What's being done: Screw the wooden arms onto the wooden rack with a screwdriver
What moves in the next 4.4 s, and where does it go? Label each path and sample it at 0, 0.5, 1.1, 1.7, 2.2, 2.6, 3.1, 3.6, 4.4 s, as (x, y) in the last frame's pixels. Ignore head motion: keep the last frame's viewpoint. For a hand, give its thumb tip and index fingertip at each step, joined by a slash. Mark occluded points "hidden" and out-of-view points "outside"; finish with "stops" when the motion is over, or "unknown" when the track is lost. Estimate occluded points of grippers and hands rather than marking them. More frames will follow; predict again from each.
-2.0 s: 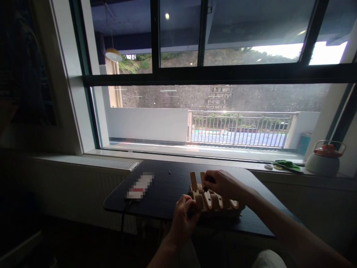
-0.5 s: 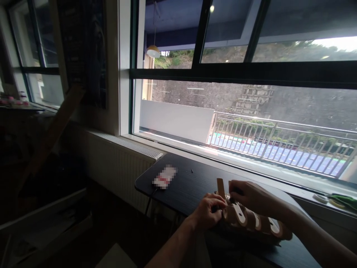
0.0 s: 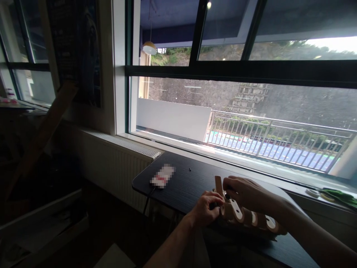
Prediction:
wooden rack with hook arms: (248, 217) (247, 218) (248, 217) (253, 217) (254, 218) (252, 218) (251, 218) (256, 219) (256, 219)
black-handled screwdriver: (227, 194) (225, 194) (230, 193) (229, 189) (234, 187) (233, 190) (232, 192) (233, 192) (236, 194)
left hand: (220, 209)/(227, 205) (220, 210)/(227, 205) (219, 210)/(227, 205) (238, 205)/(235, 206) (239, 206)/(235, 206) (238, 207)/(235, 207) (236, 206)/(233, 208) (236, 207)/(234, 210) (235, 217)/(241, 212)
right hand: (230, 191)/(229, 194) (231, 195)/(228, 200) (231, 193)/(232, 193) (229, 187)/(227, 185) (231, 187)/(231, 187) (231, 185)/(231, 187) (228, 187)/(229, 185) (233, 189)/(230, 189) (236, 191)/(234, 189)

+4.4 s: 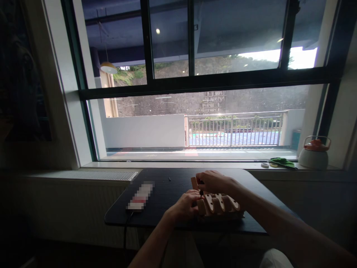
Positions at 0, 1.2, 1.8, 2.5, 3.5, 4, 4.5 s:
wooden rack with hook arms: (220, 205) (210, 201) stops
black-handled screwdriver: (201, 190) (215, 187) (215, 189) (216, 190) (219, 190) stops
left hand: (205, 211)/(209, 204) (224, 215)/(215, 209) (212, 219)/(211, 210) (218, 217)/(214, 209) (221, 205)/(220, 208) stops
right hand: (200, 187)/(199, 186) (215, 184)/(216, 185) (215, 188)/(215, 186) (213, 186)/(215, 186) (219, 187)/(217, 187) (219, 184)/(219, 185) (217, 182)/(218, 184)

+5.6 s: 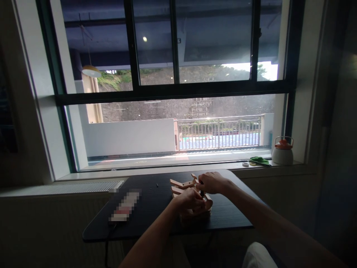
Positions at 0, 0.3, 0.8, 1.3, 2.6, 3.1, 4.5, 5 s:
black-handled screwdriver: (201, 191) (201, 189) (201, 190) (201, 189) (202, 189) (216, 185) (209, 198) (209, 199)
left hand: (204, 204)/(203, 208) (204, 205)/(203, 207) (203, 207)/(203, 207) (203, 207)/(204, 207) (201, 207)/(206, 208) (183, 185)/(184, 182) (184, 217)/(183, 207) (184, 216)/(183, 209)
right hand: (199, 184)/(201, 184) (198, 184)/(201, 186) (197, 183)/(200, 186) (198, 183)/(201, 185) (198, 183)/(202, 187) (220, 184)/(216, 185) (206, 207)/(205, 203) (206, 207)/(204, 203)

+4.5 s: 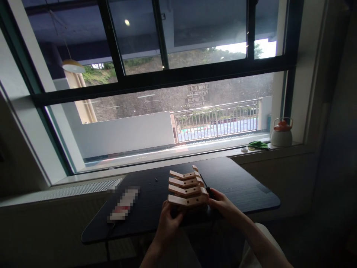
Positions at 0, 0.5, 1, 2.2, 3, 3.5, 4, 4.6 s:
left hand: (184, 210)/(182, 201) (183, 209)/(182, 202) (156, 191)/(158, 186) (181, 195)/(186, 199) (189, 200)/(191, 205) (191, 199)/(191, 203) (191, 200)/(192, 203) (188, 200)/(190, 201)
right hand: (205, 199)/(203, 194) (205, 199)/(203, 195) (211, 190)/(206, 188) unknown

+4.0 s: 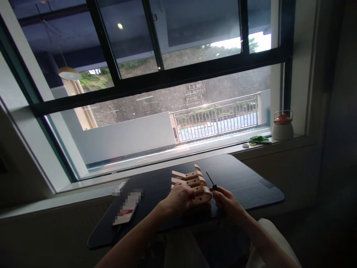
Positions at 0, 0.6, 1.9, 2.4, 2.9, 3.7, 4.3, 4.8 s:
black-handled screwdriver: (215, 188) (214, 188) (214, 187) (215, 187) (215, 187) (215, 188) (213, 187) (208, 191)

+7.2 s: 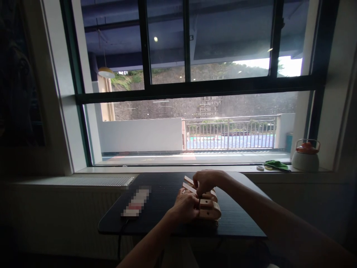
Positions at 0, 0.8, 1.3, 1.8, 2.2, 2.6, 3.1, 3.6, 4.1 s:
right hand: (199, 196)/(197, 191) (197, 190)/(198, 190) (198, 192)/(197, 190) (196, 187)/(197, 189) (197, 192)/(195, 190) (200, 193)/(195, 191) (199, 193)/(195, 192) (199, 191)/(195, 190) (199, 196)/(195, 194)

